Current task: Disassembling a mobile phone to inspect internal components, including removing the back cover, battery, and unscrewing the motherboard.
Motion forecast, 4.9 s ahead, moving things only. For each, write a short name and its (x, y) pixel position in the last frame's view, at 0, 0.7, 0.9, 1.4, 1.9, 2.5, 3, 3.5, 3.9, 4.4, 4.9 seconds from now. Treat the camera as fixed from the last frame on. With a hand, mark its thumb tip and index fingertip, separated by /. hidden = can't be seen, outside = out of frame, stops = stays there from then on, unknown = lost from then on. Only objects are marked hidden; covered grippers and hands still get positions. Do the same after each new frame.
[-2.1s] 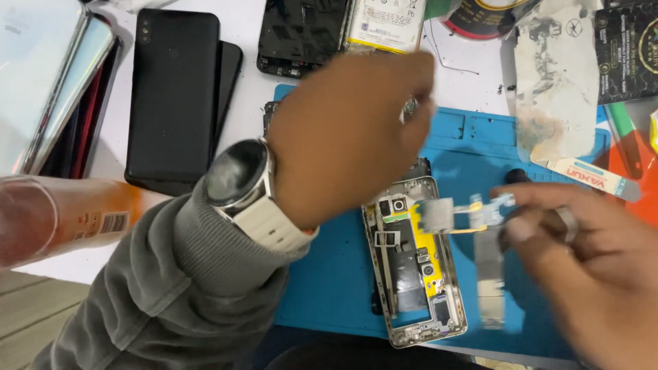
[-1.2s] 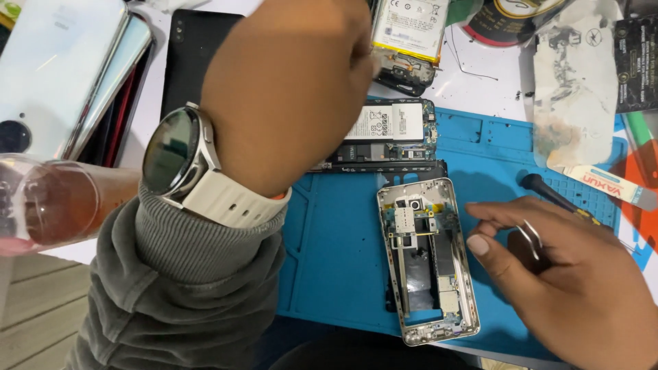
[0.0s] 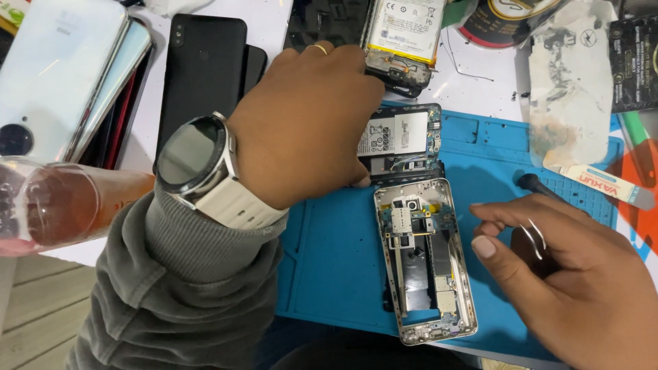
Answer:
gold Samsung display assembly with battery: (391, 142) (486, 75) (477, 77) (465, 75) (469, 81) (482, 81) (482, 79) (477, 79) (479, 77) (469, 78) (468, 82)
curved metal tweezers: (535, 239) (566, 202) (567, 206) (520, 222) (515, 217) (496, 262) (486, 263) (549, 216) (547, 195) (550, 191) (532, 200)
left hand: (364, 176)/(357, 115) (483, 69)/outside (471, 65)/(444, 44) (443, 41)/(511, 29) (455, 37)/(530, 41) (466, 49)/(519, 33) (468, 56)/(509, 25) (470, 56)/(492, 14) (468, 53)/(503, 18) (452, 43)/(522, 15) (455, 51)/(513, 26)
right hand: (481, 237)/(474, 212) (537, 230)/(545, 153) (537, 228)/(554, 167) (517, 239)/(517, 208) (527, 244)/(515, 217) (502, 276)/(506, 202) (495, 284)/(502, 208) (532, 238)/(564, 212) (548, 220)/(571, 191) (565, 215)/(577, 184) (543, 222)/(559, 192)

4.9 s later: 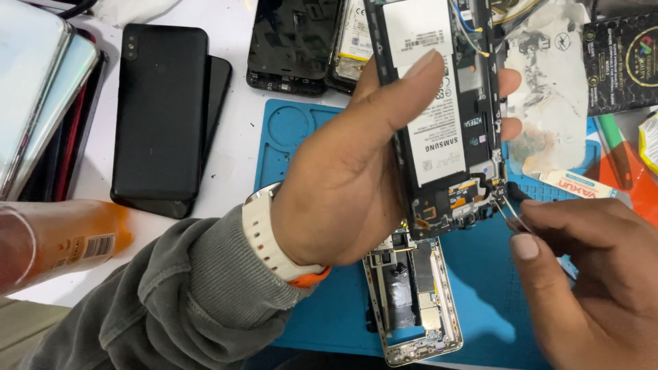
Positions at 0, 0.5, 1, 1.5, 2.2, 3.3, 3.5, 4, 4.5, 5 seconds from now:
gold Samsung display assembly with battery: (438, 108) (438, 144) (427, 161) (406, 111) (402, 119) (481, 242) (470, 208) (528, 196) (589, 175) (478, 326)
curved metal tweezers: (512, 216) (505, 221) (517, 210) (492, 252) (434, 280) (577, 199) (592, 203) (637, 214) outside (559, 252)
left hand: (420, 78)/(484, 42) (445, 105)/(502, 66) (441, 128)/(486, 93) (325, 42)/(467, 15) (319, 32)/(456, 22) (438, 94)/(568, 198) (378, 61)/(543, 105) (426, 89)/(380, 208) (595, 342)/(613, 160) outside
right hand: (524, 239)/(538, 207) (498, 240)/(516, 191) (514, 228)/(525, 188) (496, 278)/(490, 235) (459, 313)/(419, 261) (555, 215)/(544, 204) (594, 221)/(515, 219) (650, 211)/(483, 182) (584, 247)/(609, 238) (494, 271)/(466, 221)

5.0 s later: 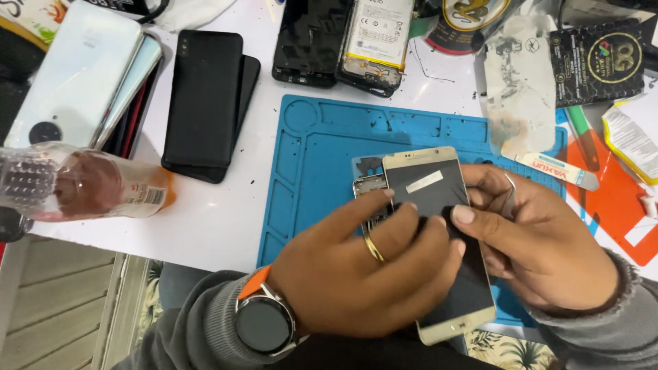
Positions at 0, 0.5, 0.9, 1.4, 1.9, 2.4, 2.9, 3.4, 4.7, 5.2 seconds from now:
gold Samsung display assembly with battery: (440, 242) (411, 237) (402, 216) (392, 209) (397, 210) (397, 206) (408, 203) (413, 193) (422, 188) (411, 162)
silver phone midframe: (370, 195) (370, 243) (369, 248) (359, 232) (360, 220) (359, 212) (366, 210) (452, 190) (384, 212) (369, 192)
dark phone back cover: (368, 166) (368, 166) hidden hidden hidden hidden (419, 288) (424, 279) (416, 275) (402, 255)
matte black Xiaomi phone: (203, 100) (203, 100) (203, 100) (203, 100) (203, 100) (203, 100) (203, 100) (203, 100) (227, 106) (259, 198)
glossy black Redmi phone: (247, 95) (247, 95) (247, 95) (247, 95) (247, 95) (247, 95) (247, 95) (247, 95) (262, 108) (297, 190)
curved metal tweezers: (509, 195) (462, 208) (449, 210) (462, 206) (461, 206) (455, 202) (450, 197) hidden (466, 185) (463, 161)
left hand: (444, 271)/(451, 249) (402, 344)/(372, 194) (390, 301)/(359, 193) (400, 246)/(334, 174) (382, 228)/(333, 158) (373, 214)/(333, 150) (387, 212)/(374, 149) (401, 212)/(405, 148) (264, 136)/(200, 106) (285, 246)/(229, 196)
right hand: (459, 212)/(441, 179) (426, 215)/(415, 181) (421, 218)/(422, 170) (432, 227)/(423, 185) (433, 227)/(419, 190) (427, 216)/(412, 185) (432, 208)/(416, 190) (430, 204)/(420, 178) (437, 201)/(430, 167) (431, 172)/(425, 147)

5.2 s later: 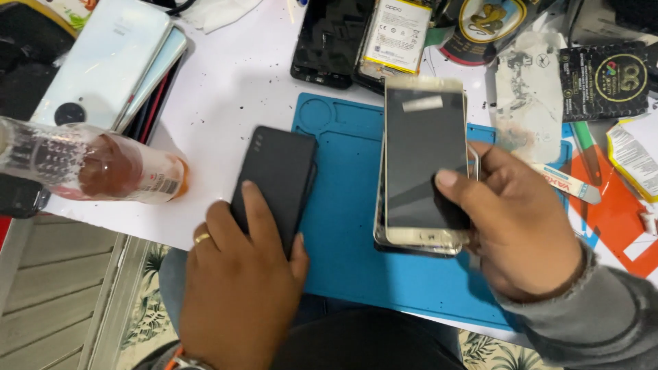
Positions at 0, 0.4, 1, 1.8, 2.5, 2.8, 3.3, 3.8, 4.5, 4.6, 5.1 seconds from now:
gold Samsung display assembly with battery: (426, 162) (272, 74) (223, 60) (226, 70) stops
silver phone midframe: (381, 190) (278, 150) (257, 29) (263, 80) stops
dark phone back cover: (411, 252) (273, 159) (227, 134) (228, 142) stops
matte black Xiaomi phone: (272, 190) (278, 211) (270, 211) (297, 208) (434, 290) (438, 322) (440, 302) (443, 285) (431, 137) (431, 129) (441, 112)
glossy black Redmi phone: (309, 185) (316, 202) (310, 212) (331, 181) (350, 151) (487, 134) (580, 110) (607, 96) (570, 84) stops
curved metal tweezers: (475, 164) hidden hidden (336, 142) (470, 207) (438, 242) (440, 224) (449, 210) (554, 103) (537, 113) (552, 161)
left hand: (296, 238)/(247, 185) (307, 250)/(258, 203) (306, 249)/(260, 203) (316, 259)/(271, 202) (358, 204)/(309, 124) (463, 183)/(468, 106) (537, 126)/(573, 84) (581, 112)/(603, 62) (439, 102)/(435, 104) (440, 99)/(437, 95) (446, 92)/(450, 75)
right hand: (444, 173)/(438, 149) (284, 74)/(297, 103) (227, 66)/(276, 56) (302, 175)/(338, 167) (449, 230)/(434, 231) (430, 262)/(417, 259) (433, 238)/(411, 233) (443, 224)/(416, 220) (557, 129)/(558, 89) (551, 136)/(547, 104) (449, 225)/(456, 164)

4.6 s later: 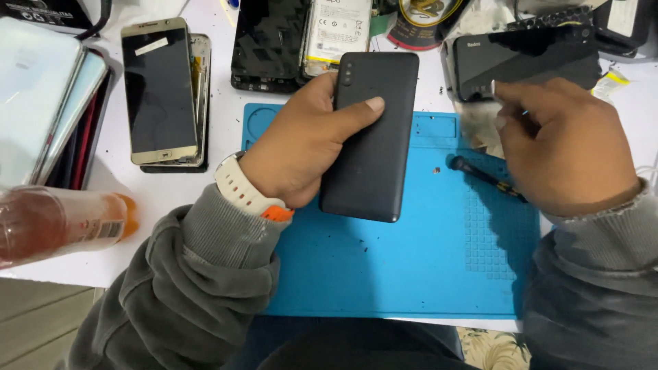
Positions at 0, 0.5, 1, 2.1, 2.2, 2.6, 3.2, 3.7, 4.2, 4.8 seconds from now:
matte black Xiaomi phone: (369, 137) (380, 117) (400, 100) (355, 184) (361, 184) (379, 134) (415, 154) (452, 105) (412, 143) (417, 124)
curved metal tweezers: (493, 92) (499, 127) stops
tiny copper-colored phone part: (436, 170) (434, 172) (433, 175) (193, 63) hidden hidden hidden hidden hidden hidden
left hand: (381, 99)/(382, 92) (382, 92)/(390, 70) (406, 81)/(407, 52) (372, 86)/(384, 70) (375, 82)/(389, 65) (379, 95)/(387, 96) (353, 68)/(371, 93) (347, 61)/(320, 104) (388, 105)/(405, 116) (380, 88)/(391, 106)
right hand: (508, 117)/(500, 84) (417, 224)/(414, 160) (443, 177)/(438, 173) (210, 54)/(198, 58) (206, 29)/(210, 42) (425, 142)/(459, 94) (449, 183)/(424, 128) (526, 118)/(486, 118) (536, 124)/(500, 124) (415, 200)/(410, 162)

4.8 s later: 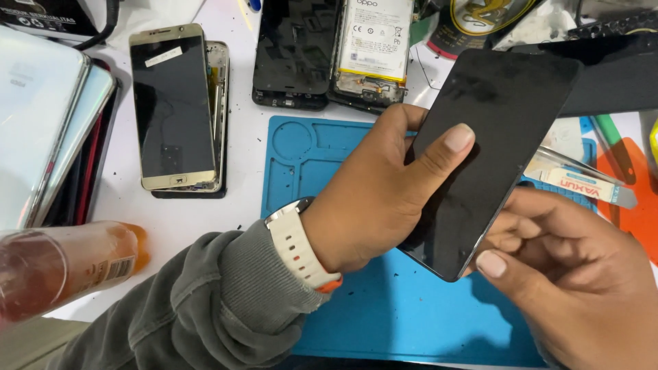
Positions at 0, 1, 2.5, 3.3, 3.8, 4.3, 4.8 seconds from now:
matte black Xiaomi phone: (488, 162) (483, 153) (455, 139) (465, 124) (467, 126) (467, 130) (467, 137)
Yaxun flat metal pry tool: (584, 186) (584, 186) (560, 193) (605, 248) (615, 255) (611, 263) (624, 256)
left hand: (467, 132)/(451, 137) (476, 139)/(442, 129) (477, 126)/(443, 111) (506, 139)/(477, 84) (506, 153)/(504, 129) (501, 161)/(511, 115) (512, 179)/(525, 124)
right hand: (478, 249)/(468, 200) (504, 212)/(502, 183) (550, 201)/(554, 153) (565, 231)/(588, 221) (570, 217)/(580, 221) (546, 217)/(550, 205) (573, 208)/(586, 209)

